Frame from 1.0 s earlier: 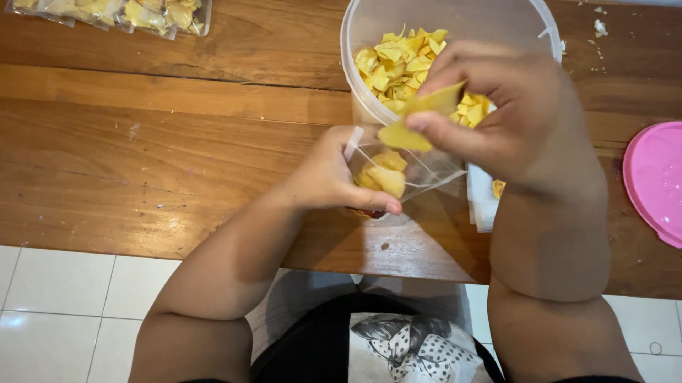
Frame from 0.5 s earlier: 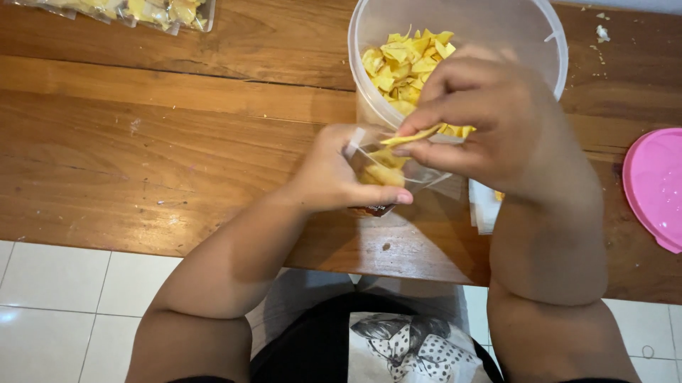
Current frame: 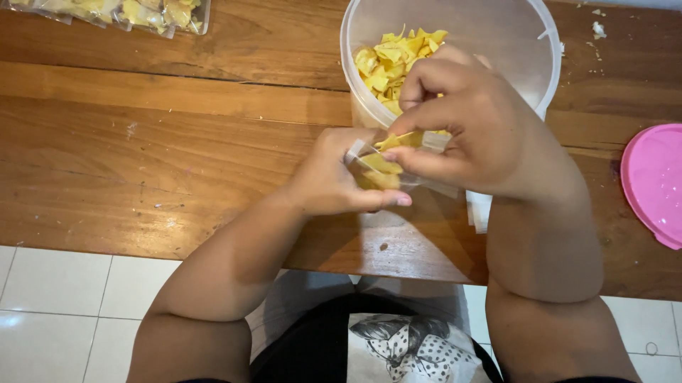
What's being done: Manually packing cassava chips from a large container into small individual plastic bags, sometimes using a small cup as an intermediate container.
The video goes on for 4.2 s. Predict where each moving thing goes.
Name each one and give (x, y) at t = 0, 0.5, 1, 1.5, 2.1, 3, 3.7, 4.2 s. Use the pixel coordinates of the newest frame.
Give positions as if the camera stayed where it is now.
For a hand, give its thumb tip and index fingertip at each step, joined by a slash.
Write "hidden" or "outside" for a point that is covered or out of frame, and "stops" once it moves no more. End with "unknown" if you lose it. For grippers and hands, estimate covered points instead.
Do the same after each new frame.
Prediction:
clear plastic cassava chips bag with dark label: (386, 172) (381, 202) (384, 225) (384, 199) (371, 222) (418, 173) (433, 127) (427, 122)
large yellow cassava chip: (399, 141) (379, 174) (380, 221) (383, 200) hidden hidden hidden hidden
left hand: (406, 202)/(387, 172) (361, 222)/(406, 173) (391, 266)/(414, 208) (385, 245)/(422, 186) (392, 194)/(427, 182) (472, 66)/(494, 73) (465, 55)/(413, 85) (475, 82)/(464, 70)
right hand: (382, 150)/(386, 142) (378, 170)/(367, 171) (382, 226)/(389, 211) (402, 201)/(401, 193) (406, 230)/(415, 216) (460, 171)/(437, 119) (476, 119)/(500, 43) (483, 91)/(498, 68)

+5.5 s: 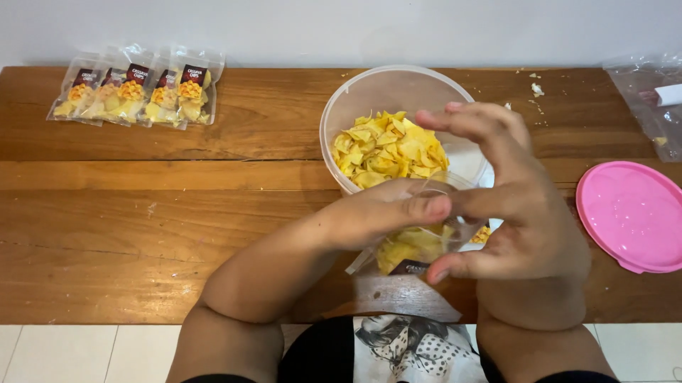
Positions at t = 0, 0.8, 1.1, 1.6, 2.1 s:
clear plastic cassava chips bag with dark label: (416, 236) (424, 204) (414, 200) (411, 207) (406, 199)
left hand: (446, 204)/(463, 232) (453, 186)/(455, 152) (421, 161)/(415, 158) (423, 162)/(415, 164) (409, 152)/(398, 164)
right hand: (429, 283)/(450, 238) (439, 201)/(471, 183) (434, 190)/(494, 125) (430, 164)/(433, 168) (417, 165)/(433, 168)

